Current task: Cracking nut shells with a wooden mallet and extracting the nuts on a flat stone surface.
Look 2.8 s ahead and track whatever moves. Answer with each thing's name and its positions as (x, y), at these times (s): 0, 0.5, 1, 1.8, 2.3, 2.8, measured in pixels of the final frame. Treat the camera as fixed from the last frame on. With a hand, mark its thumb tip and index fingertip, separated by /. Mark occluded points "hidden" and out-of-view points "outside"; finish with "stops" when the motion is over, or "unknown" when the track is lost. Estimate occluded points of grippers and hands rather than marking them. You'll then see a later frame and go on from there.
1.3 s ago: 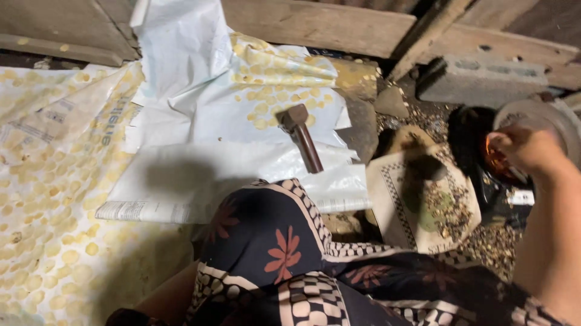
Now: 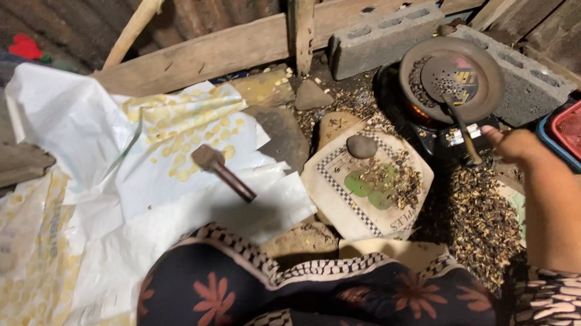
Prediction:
perforated metal skimmer spoon: (450, 92) (504, 67) (457, 87) (448, 86) (465, 84) (482, 87)
left hand: (137, 297)/(144, 293) (208, 218)/(204, 205) (202, 218)/(195, 209) (200, 218)/(194, 210) (208, 215)/(200, 206) (303, 168)/(309, 156)
right hand: (485, 130)/(495, 148) (501, 133)/(508, 114) (467, 137)/(464, 128) (458, 133)/(456, 123) (472, 141)/(476, 125) (385, 140)/(383, 124)

